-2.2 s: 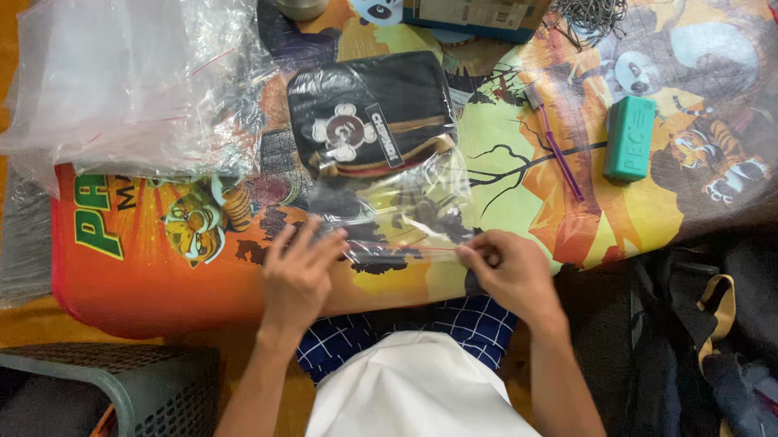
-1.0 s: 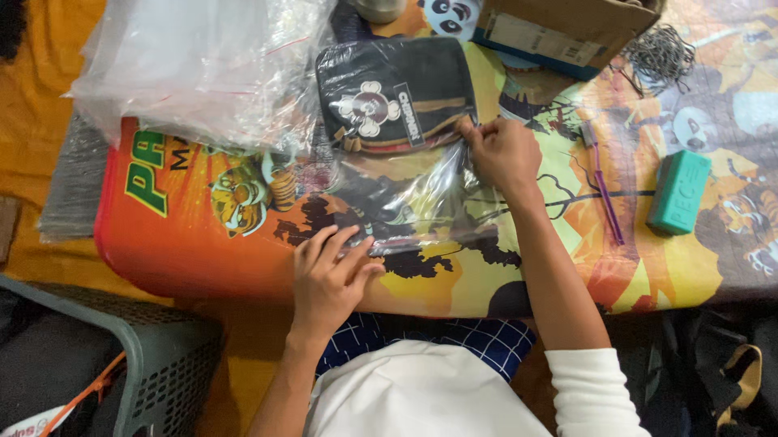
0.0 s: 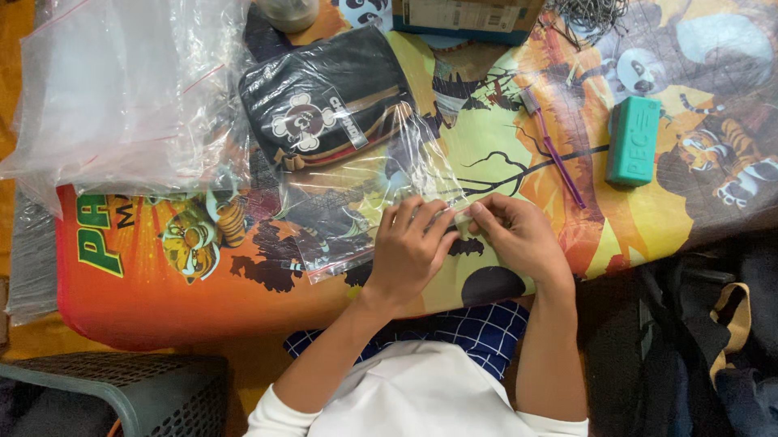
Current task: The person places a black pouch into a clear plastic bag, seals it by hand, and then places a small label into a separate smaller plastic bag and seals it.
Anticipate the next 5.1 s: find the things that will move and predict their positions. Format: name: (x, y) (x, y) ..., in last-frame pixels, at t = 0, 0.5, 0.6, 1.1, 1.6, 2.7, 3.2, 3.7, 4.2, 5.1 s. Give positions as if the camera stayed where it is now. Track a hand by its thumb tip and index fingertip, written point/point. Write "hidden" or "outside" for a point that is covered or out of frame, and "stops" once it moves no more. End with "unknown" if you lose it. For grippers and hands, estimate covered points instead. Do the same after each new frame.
left hand: (457, 230)/(451, 211) (456, 216)/(453, 212) (455, 215)/(453, 214) (456, 213)/(451, 213) (454, 207)/(451, 209) (450, 212)/(450, 208) (451, 212)/(449, 211) (448, 216)/(448, 213) (442, 216)/(441, 214) (452, 219)/(446, 213)
right hand: (473, 206)/(468, 223) (470, 211)/(468, 218) (469, 212)/(467, 218) (471, 213)/(470, 219) (480, 206)/(470, 198) (480, 205)/(471, 208) (474, 208)/(468, 208) (468, 211)/(466, 208) (474, 208)/(469, 207) (479, 202)/(476, 201)

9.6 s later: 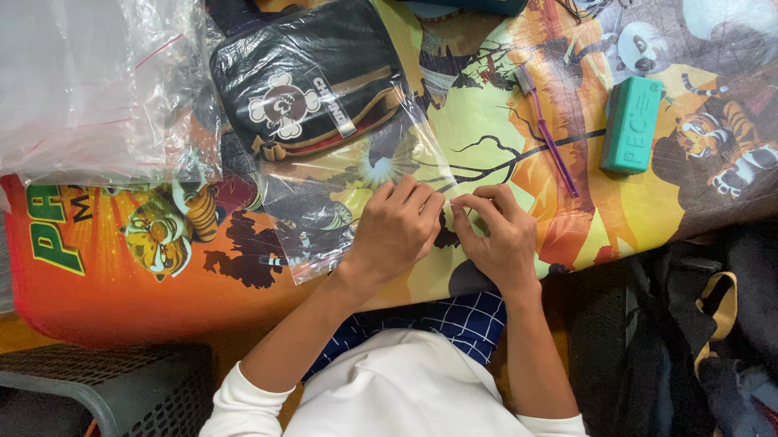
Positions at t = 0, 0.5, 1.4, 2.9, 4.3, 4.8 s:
left hand: (436, 209)/(432, 204) (435, 204)/(436, 198) (445, 204)/(443, 199) (426, 205)/(424, 200) (414, 206)/(412, 206) (407, 212)/(406, 204)

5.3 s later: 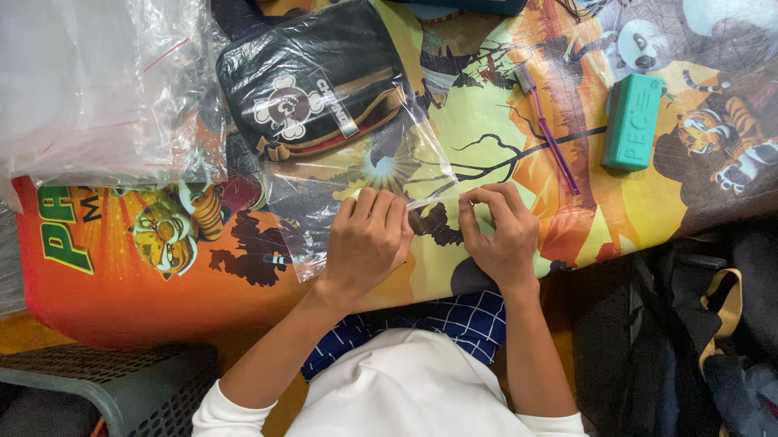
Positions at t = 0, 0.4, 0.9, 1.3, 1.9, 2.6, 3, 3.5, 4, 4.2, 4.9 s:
left hand: (402, 212)/(398, 208) (397, 213)/(397, 205) (394, 219)/(389, 213) (391, 222)/(391, 215) (393, 218)/(389, 215) (395, 220)/(390, 221) (391, 221)/(390, 221) (382, 223)/(390, 219) (382, 219)/(387, 217) (383, 217)/(388, 214) (358, 234)/(362, 231)
right hand: (466, 197)/(465, 197) (465, 197)/(464, 197) (466, 196)/(465, 196) (462, 200)/(463, 196) (431, 204)/(435, 209) (433, 211)/(436, 210) (414, 213)/(420, 214) (410, 217)/(415, 214) (415, 213)/(413, 212) (415, 210)/(416, 214) (419, 212)/(429, 220)

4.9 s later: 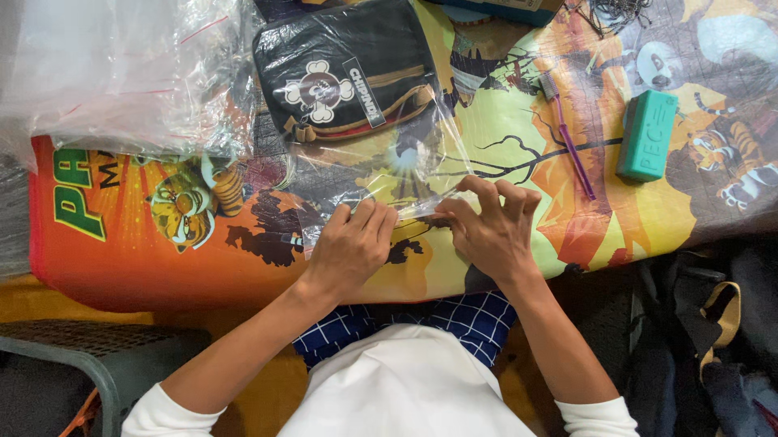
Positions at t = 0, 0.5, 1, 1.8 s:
left hand: (380, 221)/(385, 218) (367, 226)/(356, 222) (325, 215)/(316, 223) (345, 244)/(334, 245)
right hand: (443, 204)/(451, 213) (455, 203)/(468, 213) (457, 202)/(470, 213) (420, 230)/(415, 229)

